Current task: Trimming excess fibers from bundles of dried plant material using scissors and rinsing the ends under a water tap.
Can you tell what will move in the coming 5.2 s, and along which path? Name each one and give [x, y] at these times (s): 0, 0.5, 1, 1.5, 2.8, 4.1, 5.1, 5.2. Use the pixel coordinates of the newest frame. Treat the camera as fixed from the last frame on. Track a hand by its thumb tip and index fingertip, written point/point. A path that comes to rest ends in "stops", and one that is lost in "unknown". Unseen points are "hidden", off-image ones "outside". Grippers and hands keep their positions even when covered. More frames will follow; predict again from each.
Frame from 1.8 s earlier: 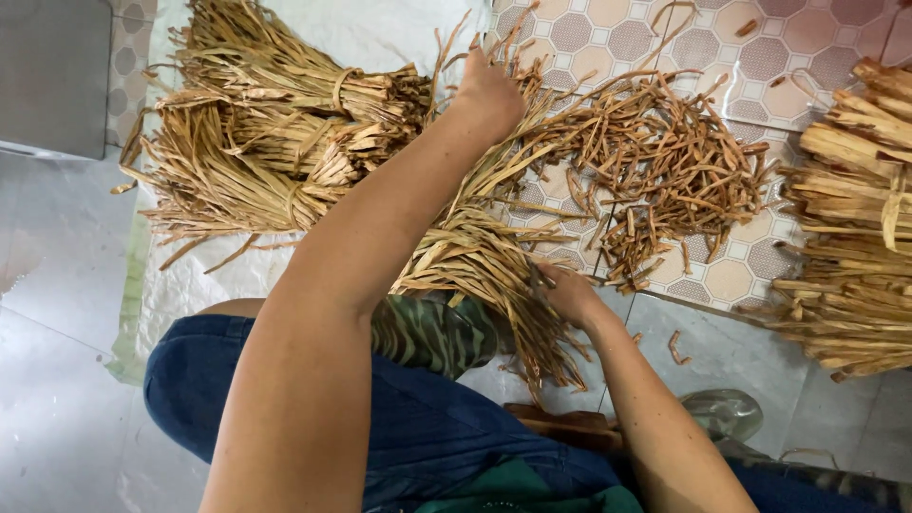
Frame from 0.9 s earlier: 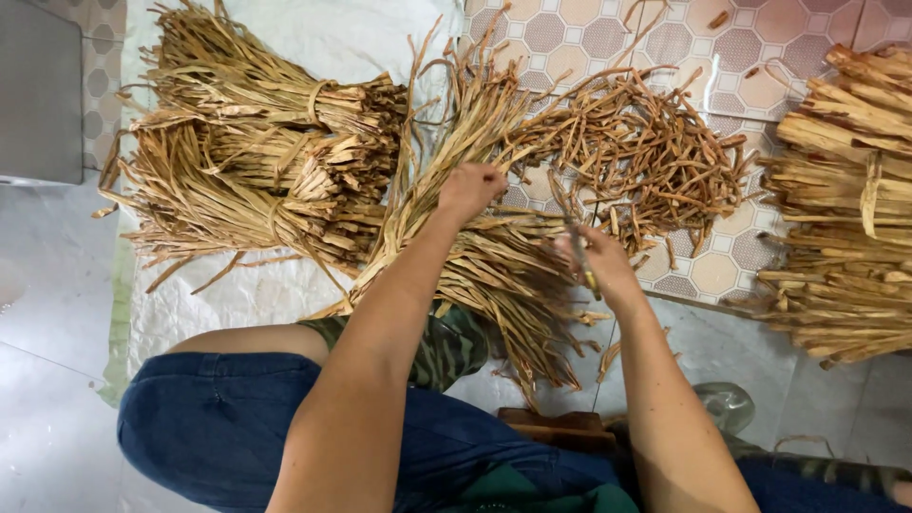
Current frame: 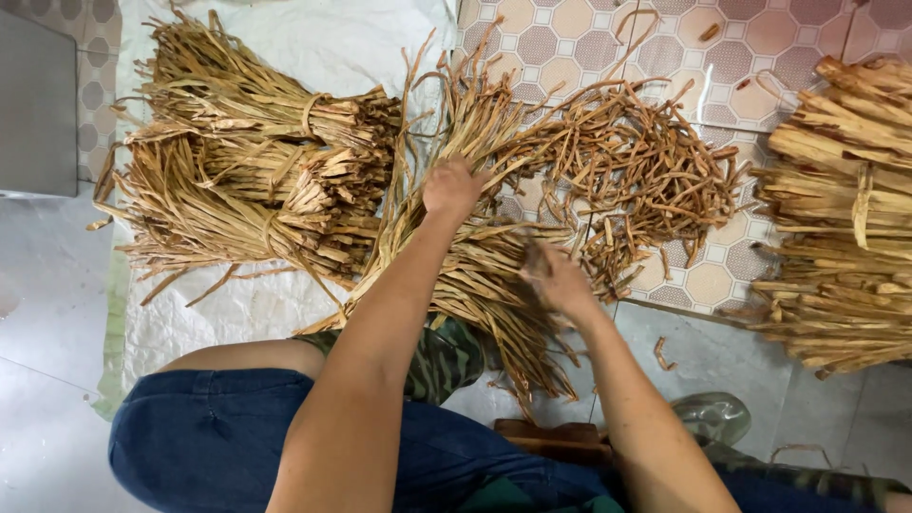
metal scissors: [534, 259] [533, 270] [576, 259] [614, 252] [586, 249] [576, 246] [603, 231] [618, 234]
tied bundle of dried plant strips: [449, 242] [440, 248] [445, 257] [447, 263] [451, 267] [452, 268] [449, 270] [447, 274]
left hand: [492, 178]/[463, 169] [463, 216]/[454, 194] [498, 226]/[499, 210] [498, 195]/[506, 210] [506, 219]/[508, 216] [494, 197]/[497, 182] [490, 207]/[504, 206] [491, 211]/[505, 213]
right hand: [518, 269]/[533, 250] [515, 277]/[528, 258] [560, 259]/[568, 244] [597, 247]/[599, 235] [564, 247]/[570, 236] [561, 249]/[561, 244] [600, 233]/[586, 231] [613, 227]/[596, 228]

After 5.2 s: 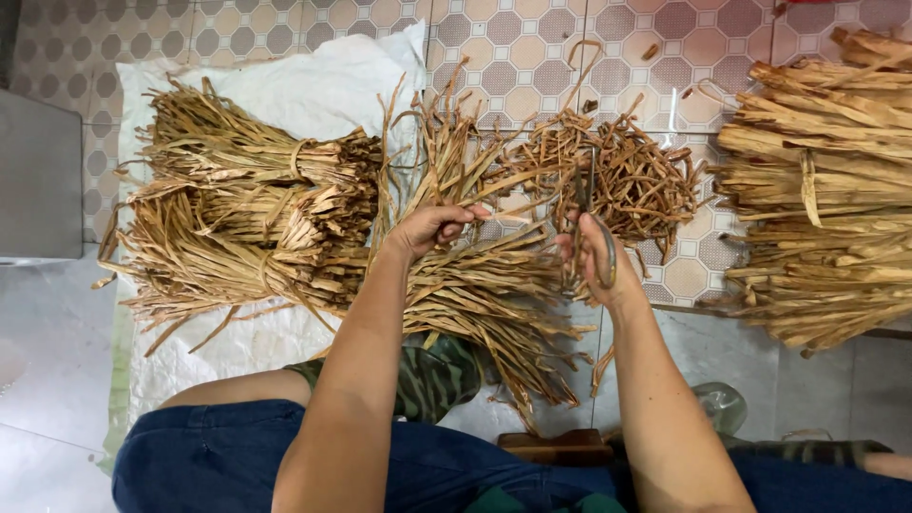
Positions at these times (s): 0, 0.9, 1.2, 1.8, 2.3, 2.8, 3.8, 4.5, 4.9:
metal scissors: [589, 221] [574, 226] [624, 213] [501, 287] [498, 291] [514, 267] [534, 236] [545, 232] [543, 237]
left hand: [470, 212]/[484, 213] [464, 212]/[480, 212] [489, 211]/[490, 196] [456, 213]/[448, 213] [461, 233]/[448, 216] [462, 199]/[467, 212] [487, 210]/[495, 239] [490, 218]/[495, 245] [499, 224]/[495, 248]
right hand: [581, 214]/[569, 219] [568, 222]/[556, 230] [603, 207]/[598, 213] [498, 297]/[495, 287] [495, 304]/[495, 288] [506, 281]/[509, 281] [517, 250]/[526, 233] [529, 244]/[539, 230] [524, 257]/[545, 232]

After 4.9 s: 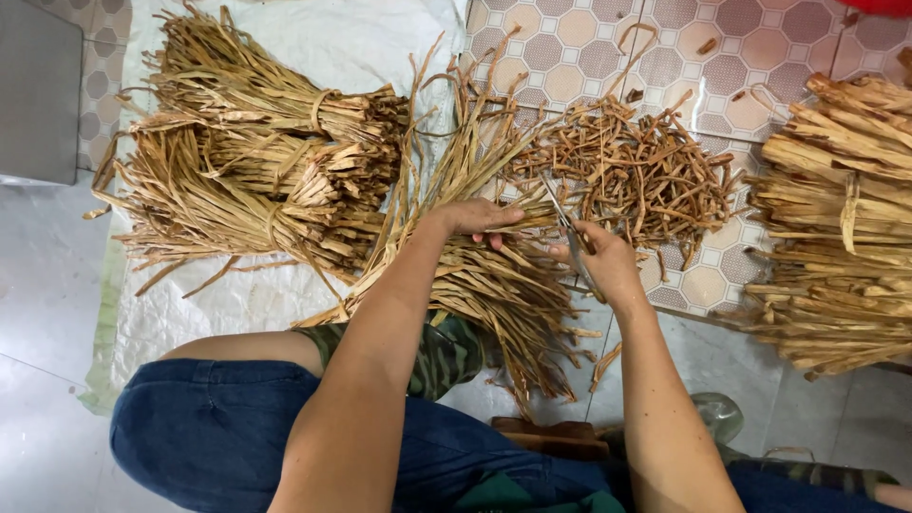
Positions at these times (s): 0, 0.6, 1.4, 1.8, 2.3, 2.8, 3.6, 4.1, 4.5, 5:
metal scissors: [570, 234] [509, 252] [501, 259] [527, 230] [583, 223] [532, 221] [563, 241] [567, 226] [594, 223] [581, 225]
left hand: [525, 214]/[514, 237] [494, 219]/[499, 211] [481, 216]/[472, 186] [494, 204]/[493, 196] [492, 170]/[492, 194] [510, 201]/[506, 204] [490, 173]/[490, 185] [506, 193]/[495, 195] [502, 193]/[493, 198] [505, 212]/[496, 219]
right hand: [549, 252]/[571, 228] [513, 272]/[511, 251] [500, 284]/[508, 254] [527, 255]/[531, 225] [567, 226]/[575, 214] [516, 245]/[542, 213] [543, 242]/[564, 225] [545, 234]/[556, 221] [574, 224]/[578, 219] [562, 228]/[569, 222]

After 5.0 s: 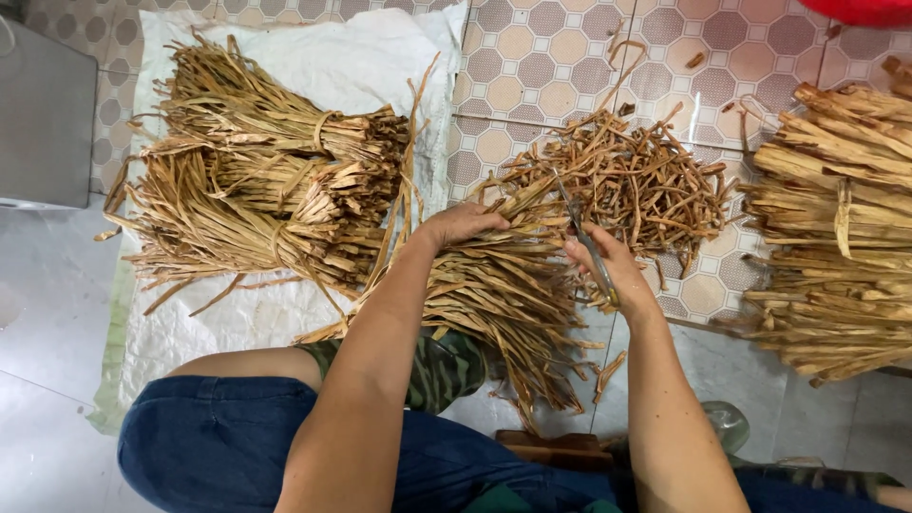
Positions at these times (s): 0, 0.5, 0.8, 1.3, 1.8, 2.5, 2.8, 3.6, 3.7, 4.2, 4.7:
metal scissors: [584, 238] [607, 241] [586, 236] [603, 232] [590, 240] [610, 218] [603, 236] [582, 225] [564, 235] [556, 274] [553, 269]
left hand: [509, 227]/[500, 233] [507, 219]/[501, 231] [510, 223]/[503, 229] [510, 217]/[504, 222] [511, 203]/[509, 199] [515, 210]/[510, 214] [518, 225]/[514, 227] [527, 239]/[540, 198] [529, 222]/[546, 187] [500, 178]/[489, 180] [499, 179]/[509, 149]
right hand: [565, 242]/[572, 235] [586, 239]/[589, 229] [563, 249]/[579, 224] [580, 238]/[589, 226] [583, 253]/[576, 246] [592, 228]/[591, 227] [585, 240]/[586, 237] [557, 233]/[564, 224] [544, 242]/[550, 239] [531, 272]/[548, 272] [530, 271]/[545, 268]

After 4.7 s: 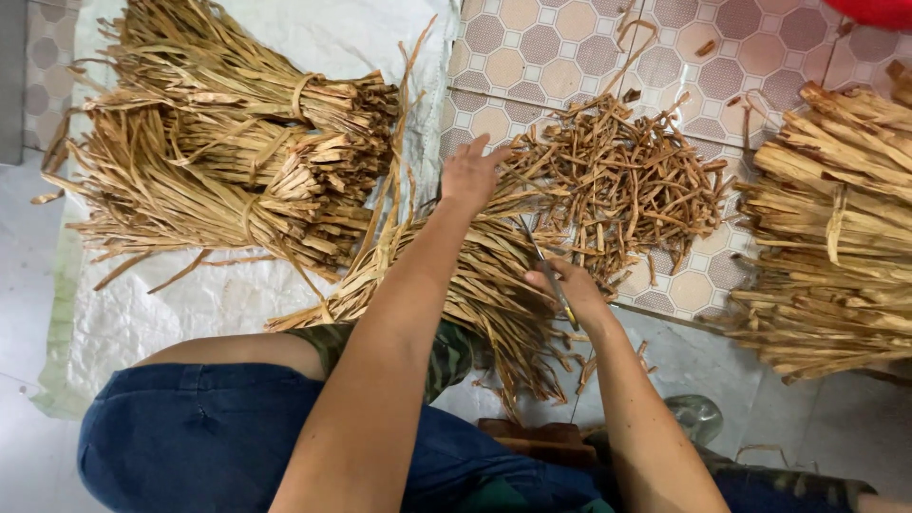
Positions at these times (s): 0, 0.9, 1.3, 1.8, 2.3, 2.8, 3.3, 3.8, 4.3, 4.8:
metal scissors: [547, 271] [588, 231] [551, 230] [517, 256] [567, 255] [559, 261] [575, 246] [577, 243] [580, 247] [591, 244]
tied bundle of dried plant strips: [462, 268] [454, 274] [452, 274] [439, 264] [446, 269] [452, 272] [449, 262] [451, 269] [454, 270] [451, 263]
left hand: [494, 174]/[506, 143] [535, 195]/[532, 192] [496, 191]/[507, 182] [445, 177]/[413, 185] [478, 153]/[483, 165] [517, 202]/[518, 217] [473, 171]/[437, 164] [497, 200]/[497, 191] [498, 196]/[500, 197] [497, 190]/[488, 180]
right hand: [524, 273]/[538, 268] [564, 235]/[565, 226] [533, 251]/[556, 217] [513, 291]/[520, 249] [544, 256]/[555, 228] [538, 257]/[538, 242] [558, 244]/[562, 236] [559, 243]/[572, 228] [557, 245]/[567, 230] [569, 232]/[563, 229]

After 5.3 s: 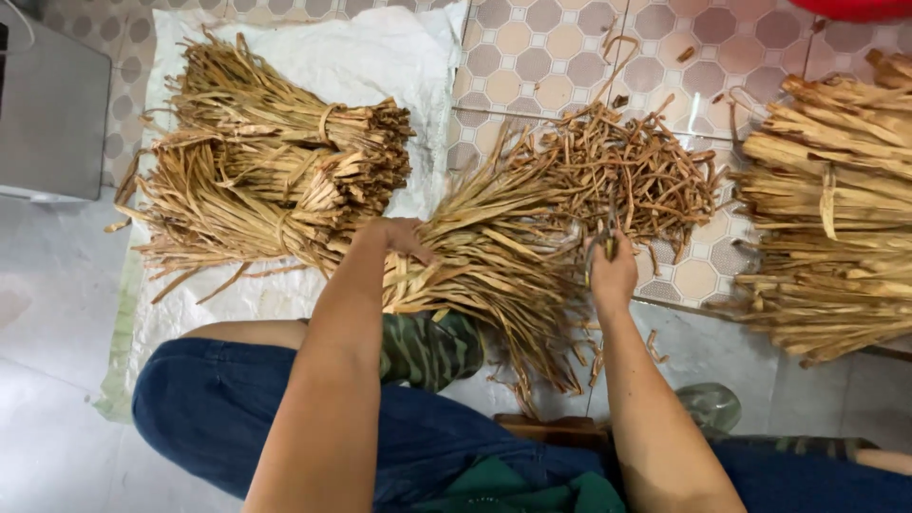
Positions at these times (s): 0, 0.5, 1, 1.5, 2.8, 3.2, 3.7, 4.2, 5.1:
metal scissors: [610, 232] [637, 273] outside outside hidden hidden hidden hidden hidden
tied bundle of dried plant strips: [453, 262] [408, 118] [532, 155] [827, 219] [808, 184] [796, 180] outside hidden outside
left hand: [432, 268]/[419, 222] [383, 85]/[372, 83] outside/[477, 21] [659, 296]/outside [885, 119]/outside [883, 124]/[849, 7] outside unknown
right hand: [586, 243]/[609, 236] [616, 258]/[655, 240] [547, 283]/[570, 233] outside/[873, 214] outside outside outside unknown

